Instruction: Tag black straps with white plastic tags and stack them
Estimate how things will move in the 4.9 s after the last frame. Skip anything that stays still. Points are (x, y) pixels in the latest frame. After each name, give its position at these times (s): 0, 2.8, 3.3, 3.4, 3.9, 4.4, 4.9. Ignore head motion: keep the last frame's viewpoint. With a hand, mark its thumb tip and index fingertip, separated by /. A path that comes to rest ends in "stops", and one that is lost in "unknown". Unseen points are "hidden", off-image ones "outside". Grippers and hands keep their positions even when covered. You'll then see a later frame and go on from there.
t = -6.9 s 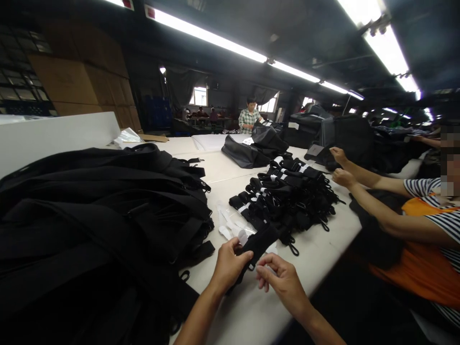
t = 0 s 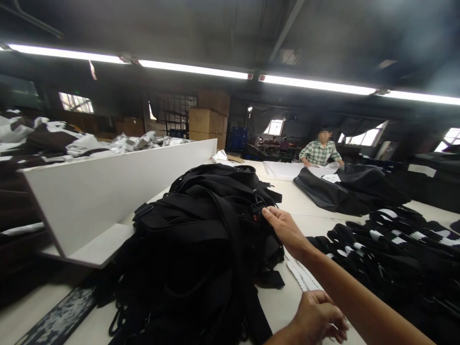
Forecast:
black strap with hooks: (241, 213) (437, 330) hidden hidden hidden outside hidden

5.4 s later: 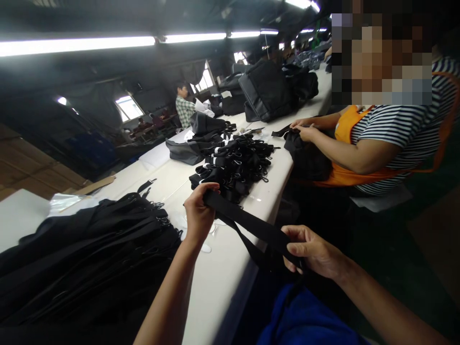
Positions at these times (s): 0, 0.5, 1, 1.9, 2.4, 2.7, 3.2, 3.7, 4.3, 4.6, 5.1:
black strap with hooks: (252, 225) (242, 217) (234, 224) (255, 219) (257, 213) (255, 209) (260, 217) (260, 224) (256, 223) (262, 215) (261, 217)
left hand: (213, 198)/(220, 186) (235, 196)/(237, 179) (202, 190)/(201, 177) (228, 249)/(228, 229) (250, 220)/(256, 229) (247, 216)/(248, 211) (246, 225)/(250, 213) (248, 232)/(252, 216) (246, 222)/(241, 221) (254, 217)/(253, 205) (250, 214)/(249, 207)
right hand: (288, 247)/(285, 247) (254, 250)/(255, 251) (262, 233)/(266, 247) (289, 220)/(277, 221) (270, 233)/(266, 224) (263, 226)/(255, 219) (274, 228)/(261, 217) (264, 239)/(255, 224) (270, 245)/(259, 227) (273, 234)/(259, 222) (284, 215)/(261, 225)

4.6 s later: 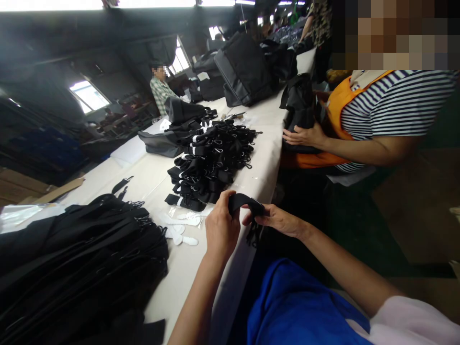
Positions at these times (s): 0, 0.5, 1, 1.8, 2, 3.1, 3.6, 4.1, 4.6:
black strap with hooks: (244, 202) (243, 204) (239, 204) (253, 218) (250, 223) (257, 243) (205, 239) (125, 258) (119, 262)
left hand: (236, 205)/(234, 193) (232, 202)/(231, 196) (226, 204)/(228, 201) (280, 241)/(266, 213) (266, 231)/(265, 226) (252, 247)/(259, 244) (201, 245)/(209, 239) (125, 255)/(132, 251) (117, 259)/(126, 253)
right hand: (255, 219)/(242, 209) (265, 200)/(243, 212) (251, 223)/(246, 222) (250, 209)/(250, 208) (243, 214)/(248, 216) (253, 199)/(255, 203) (223, 214)/(220, 209) (136, 282)/(142, 286) (171, 223)/(176, 227)

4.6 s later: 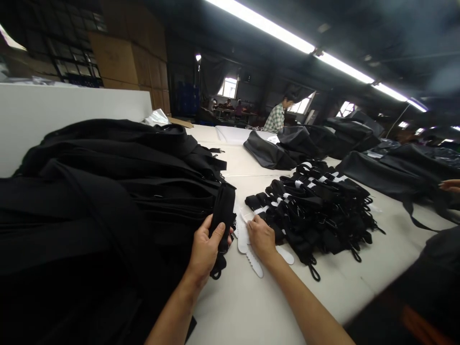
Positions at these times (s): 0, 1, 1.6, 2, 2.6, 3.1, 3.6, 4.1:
black strap with hooks: (222, 222) (238, 239) (236, 236) (233, 232) (236, 230) (265, 263) (260, 258) (290, 300)
white plastic tag: (246, 222) (257, 243) (272, 231) (269, 240) (307, 229) (298, 261) (281, 271) (295, 294)
left hand: (228, 221)/(227, 219) (253, 240)/(246, 231) (252, 242)/(242, 237) (248, 237)/(241, 230) (239, 228)/(242, 233) (272, 255)/(270, 265) (269, 257)/(265, 262) (297, 307)/(300, 295)
right hand: (249, 223)/(247, 230) (247, 238)/(248, 242) (274, 225)/(272, 229) (265, 225)/(261, 231) (315, 229)/(306, 226) (283, 248)/(286, 238) (284, 278)/(278, 268) (294, 289)/(286, 285)

